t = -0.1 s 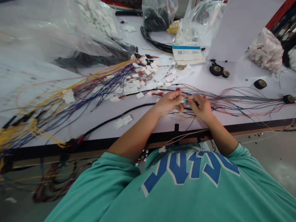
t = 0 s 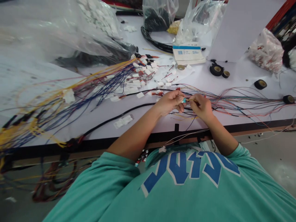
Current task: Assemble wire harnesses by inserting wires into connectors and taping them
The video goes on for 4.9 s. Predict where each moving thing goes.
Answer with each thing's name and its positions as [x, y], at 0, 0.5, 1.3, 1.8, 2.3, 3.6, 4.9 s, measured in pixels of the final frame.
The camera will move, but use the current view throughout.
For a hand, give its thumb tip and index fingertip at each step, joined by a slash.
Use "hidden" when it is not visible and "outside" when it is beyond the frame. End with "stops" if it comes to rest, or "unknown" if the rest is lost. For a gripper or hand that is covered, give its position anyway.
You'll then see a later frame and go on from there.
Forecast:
small teal connector with attached wires: [184, 101] [185, 103] [177, 98] [173, 100] [174, 100] [176, 96] [178, 98]
left hand: [188, 97]/[184, 99] [189, 100]/[183, 101] [180, 97]/[177, 95] [177, 99]/[173, 97] [177, 98]/[174, 96] [179, 94]/[175, 94] [181, 95]/[179, 95]
right hand: [191, 101]/[190, 105] [189, 103]/[188, 108] [186, 101]/[182, 102] [183, 106]/[186, 108] [209, 113]/[206, 114] [188, 145]/[187, 148] [200, 109]/[198, 102]

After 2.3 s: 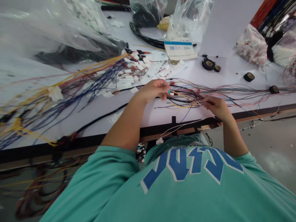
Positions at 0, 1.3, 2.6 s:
right hand: [204, 103]/[201, 105] [186, 135]/[185, 138] [195, 101]/[192, 94]

